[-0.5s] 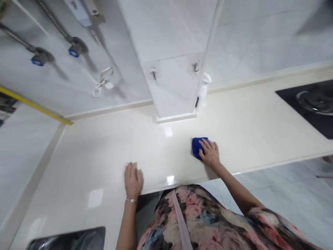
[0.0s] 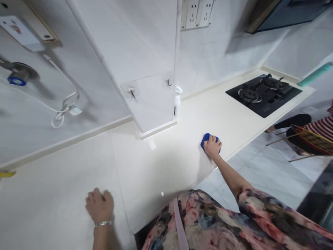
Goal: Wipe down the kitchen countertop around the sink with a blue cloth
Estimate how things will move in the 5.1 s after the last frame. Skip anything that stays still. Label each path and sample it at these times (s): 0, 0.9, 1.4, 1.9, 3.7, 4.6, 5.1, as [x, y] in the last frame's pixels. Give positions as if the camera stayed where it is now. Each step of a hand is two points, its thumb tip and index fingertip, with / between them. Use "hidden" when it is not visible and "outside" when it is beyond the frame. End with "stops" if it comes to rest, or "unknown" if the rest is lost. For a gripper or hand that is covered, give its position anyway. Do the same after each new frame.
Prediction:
blue cloth: [209, 142] [149, 154] [148, 153] [128, 138] hidden hidden [138, 165]
left hand: [107, 190]/[99, 186] [144, 168]/[146, 159] [157, 159]/[153, 148] [136, 138]/[132, 132] unknown
right hand: [207, 141]/[210, 137] [171, 163]/[163, 159] [188, 176]/[180, 167] [188, 178]/[179, 167] [182, 172]/[178, 162] [181, 174]/[177, 163] [185, 176]/[179, 167]

